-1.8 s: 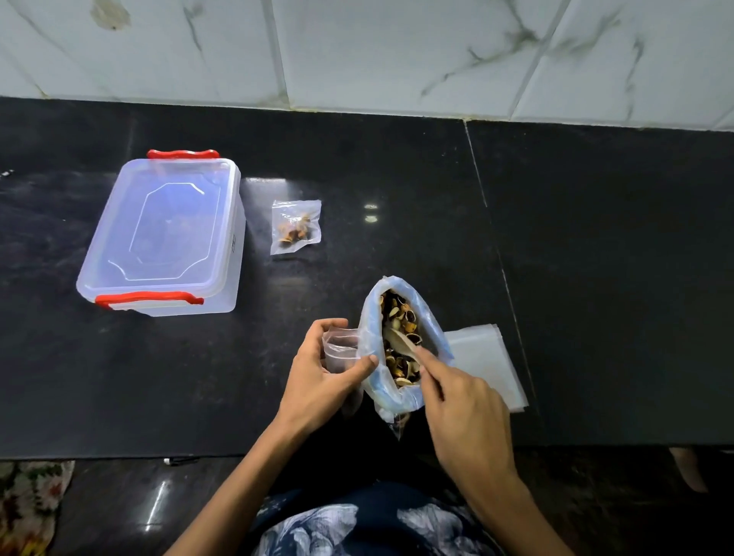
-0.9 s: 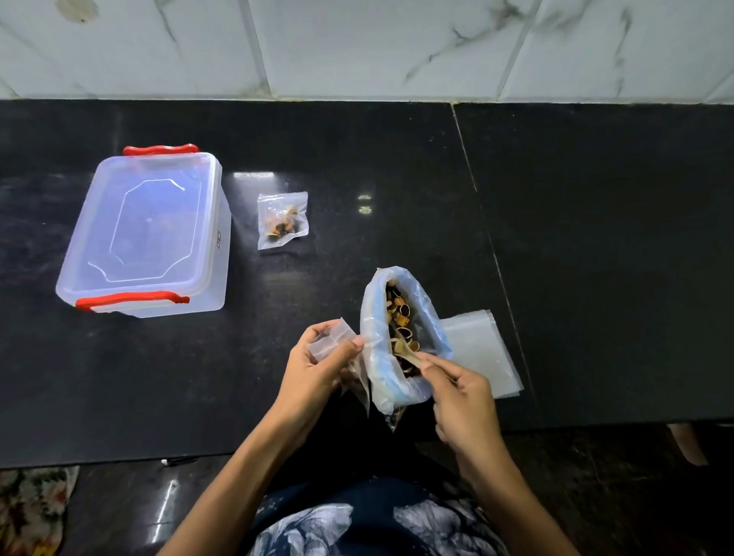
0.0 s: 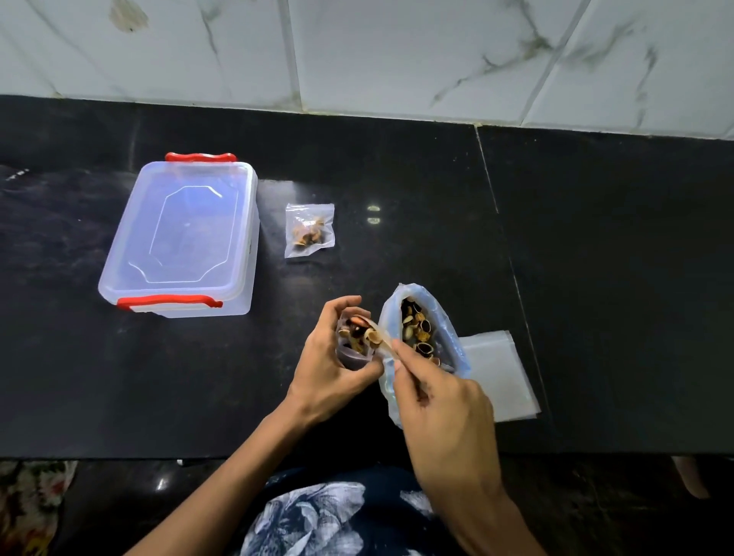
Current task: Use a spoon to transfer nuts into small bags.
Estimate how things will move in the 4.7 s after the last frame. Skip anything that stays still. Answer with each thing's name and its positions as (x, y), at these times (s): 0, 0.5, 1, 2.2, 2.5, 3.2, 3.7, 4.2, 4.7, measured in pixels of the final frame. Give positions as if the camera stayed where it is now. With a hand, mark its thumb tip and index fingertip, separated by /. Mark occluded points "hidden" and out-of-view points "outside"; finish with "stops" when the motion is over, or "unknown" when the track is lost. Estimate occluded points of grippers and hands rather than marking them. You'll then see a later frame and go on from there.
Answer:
light wooden spoon: (389, 346) (399, 349) (434, 363) hidden hidden hidden hidden (434, 366) (434, 366)
small clear zip bag: (357, 344) (351, 342) (350, 345) (340, 298) (343, 299) (344, 276) (340, 274) (337, 298) (327, 308)
left hand: (390, 355)/(367, 300) (390, 358)/(362, 298) (338, 325)/(341, 323) (311, 294)/(327, 306) (306, 287)/(317, 307) (273, 297)/(288, 291) (285, 289)/(291, 287) (321, 265)/(328, 266) (323, 269)/(330, 273)
right hand: (390, 358)/(387, 325) (413, 352)/(401, 335) (438, 371)/(463, 336) (360, 282)/(359, 279) (375, 259)/(371, 281) (342, 260)/(348, 263) (357, 270)/(348, 272) (338, 255)/(346, 242) (343, 263)/(337, 277)

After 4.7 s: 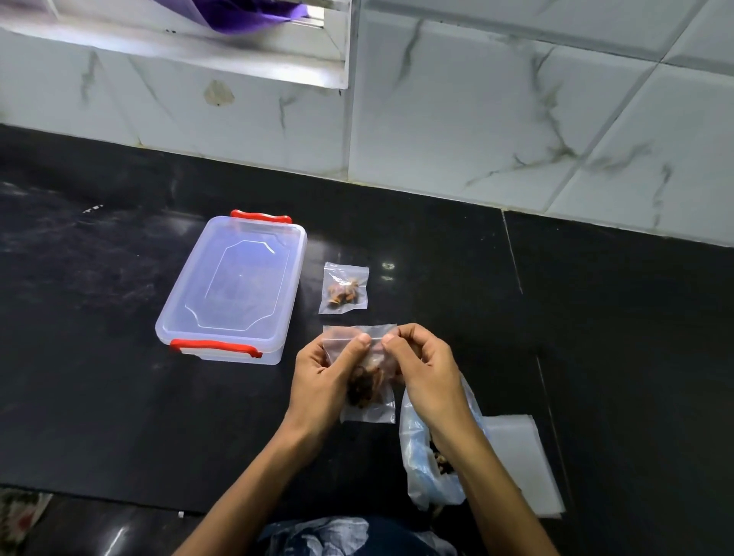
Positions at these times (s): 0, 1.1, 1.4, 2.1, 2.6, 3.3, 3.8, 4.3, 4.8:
small clear zip bag: (365, 375) (370, 370) (375, 376) (371, 386) (362, 373) (359, 375) (362, 352) (352, 321) (344, 316)
left hand: (366, 337)/(372, 341) (351, 333)/(359, 337) (357, 338)/(362, 337) (373, 338)/(370, 347) (360, 332)/(359, 348) (361, 330)/(363, 337) (350, 322)/(356, 321) (329, 330)/(342, 308) (319, 329)/(319, 295)
right hand: (384, 333)/(376, 345) (370, 338)/(364, 339) (373, 334)/(370, 339) (366, 339)/(359, 344) (381, 328)/(369, 338) (378, 334)/(369, 341) (386, 318)/(376, 322) (370, 341)/(375, 309) (364, 325)/(362, 317)

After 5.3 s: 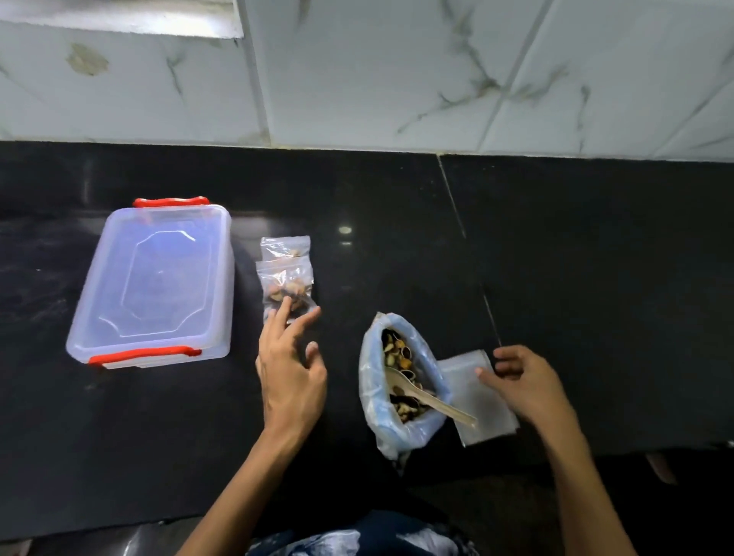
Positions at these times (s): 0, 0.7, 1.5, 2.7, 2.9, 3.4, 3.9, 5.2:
small clear zip bag: hidden (479, 394) (447, 340) (330, 339) (328, 360) (323, 371) (339, 369) (337, 349)
left hand: (309, 348)/(317, 305) (326, 370)/(337, 332) (384, 321)/(374, 301) (328, 322)/(329, 328) (329, 327)/(326, 336) (329, 339)/(326, 351) (341, 346)/(327, 357) (288, 335)/(308, 344)
right hand: (474, 374)/(488, 355) (480, 391)/(499, 367) (447, 324)/(450, 298) (322, 335)/(328, 347) (335, 335)/(338, 342) (338, 335)/(342, 349) (350, 333)/(355, 339) (363, 357)/(341, 350)

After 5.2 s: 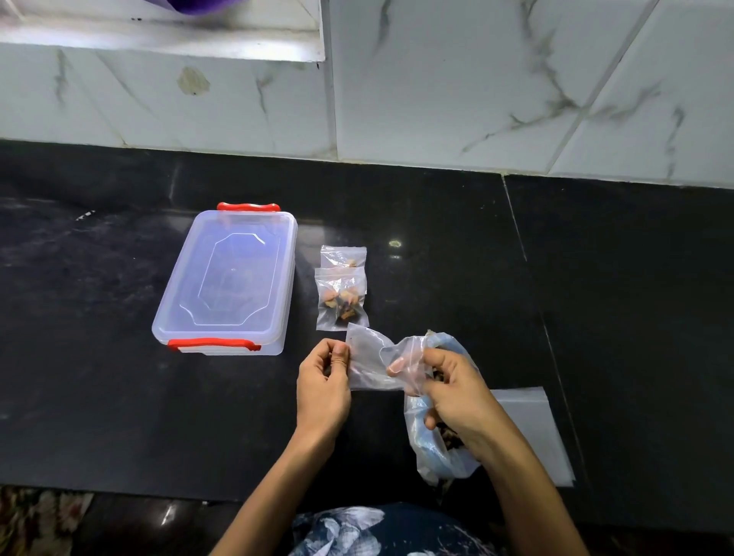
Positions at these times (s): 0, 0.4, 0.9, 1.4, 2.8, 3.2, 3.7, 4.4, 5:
light wooden spoon: (489, 438) (489, 438) (489, 438) hidden (471, 424) (479, 394) (466, 393) (470, 406) (491, 414)
small clear zip bag: (387, 362) (391, 367) (379, 375) (389, 365) (386, 381) (400, 380) (398, 379) (396, 383) (398, 389)
left hand: (340, 342)/(358, 353) (353, 346)/(360, 354) (392, 427)/(383, 308) (375, 394)/(357, 342) (416, 414)/(392, 351) (433, 406)/(413, 357) (428, 393)/(411, 357) (430, 393)/(408, 360) (434, 417)/(404, 358)
right hand: (411, 374)/(390, 363) (421, 379)/(392, 358) (383, 381)/(383, 383) (412, 372)/(406, 366) (481, 425)/(483, 405) (470, 409)/(469, 414) (458, 410)/(454, 406) (474, 418)/(472, 407) (500, 434)/(498, 423)

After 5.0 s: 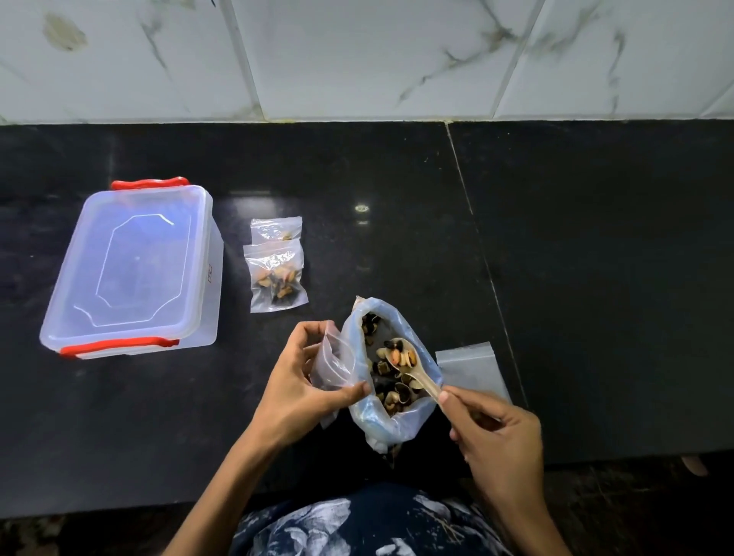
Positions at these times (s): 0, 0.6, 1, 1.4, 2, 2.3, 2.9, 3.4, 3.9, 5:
light wooden spoon: (425, 382) (381, 367) (383, 366) (425, 379) (401, 399) (418, 398) (390, 382) (382, 373) (425, 400) (403, 398)
small clear zip bag: (333, 367) (340, 351) (336, 350) (328, 385) (332, 388) (315, 384) (341, 359) (335, 363) (326, 397) (335, 399)
left hand: (370, 391)/(340, 333) (376, 372)/(348, 316) (371, 369)/(340, 317) (362, 385)/(339, 360) (356, 381)/(351, 363) (356, 390)/(326, 357) (378, 376)/(356, 325) (370, 378)/(347, 333) (357, 382)/(339, 373) (351, 385)/(351, 373)
right hand: (439, 399)/(436, 388) (387, 407)/(378, 387) (389, 399)/(387, 378) (427, 412)/(418, 396) (409, 406)/(408, 398) (433, 412)/(431, 404) (391, 415)/(396, 395) (387, 412)/(388, 388) (422, 448)/(420, 430) (412, 403)/(409, 397)

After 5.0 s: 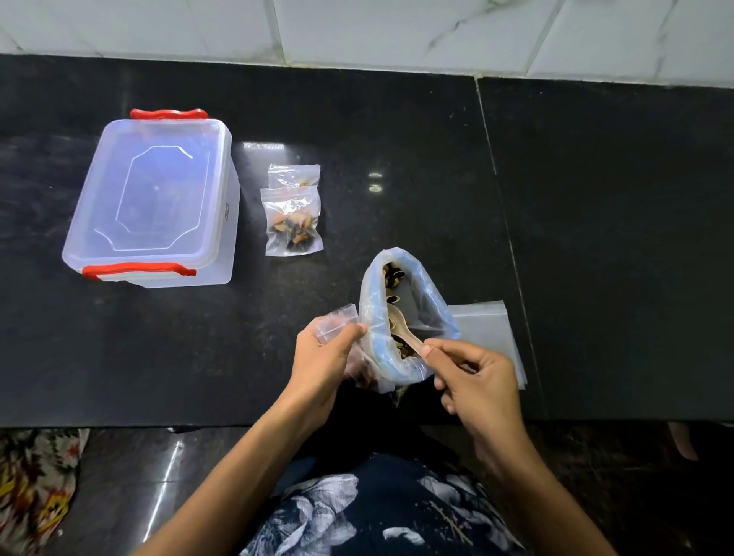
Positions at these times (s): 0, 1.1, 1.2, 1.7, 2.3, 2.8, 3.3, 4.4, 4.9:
light wooden spoon: (414, 343) (407, 346) (404, 341) (419, 344) (377, 314) (349, 315) (447, 299) hidden hidden
small clear zip bag: (346, 343) (345, 331) (347, 331) (335, 323) (344, 301) (328, 303) (310, 291) (304, 268) (296, 271)
left hand: (363, 330)/(362, 320) (369, 315)/(363, 307) (373, 316)/(368, 307) (366, 313)/(344, 301) (376, 317)/(350, 277) (370, 313)/(339, 272) (337, 309)/(320, 267) (305, 236)/(315, 233) (298, 236)/(308, 246)
right hand: (424, 348)/(420, 342) (410, 361)/(407, 348) (408, 354)/(408, 343) (430, 358)/(430, 350) (385, 341)/(389, 322) (356, 355)/(354, 333) (472, 313)/(466, 307) (329, 234)/(330, 234) (326, 238)/(323, 240)

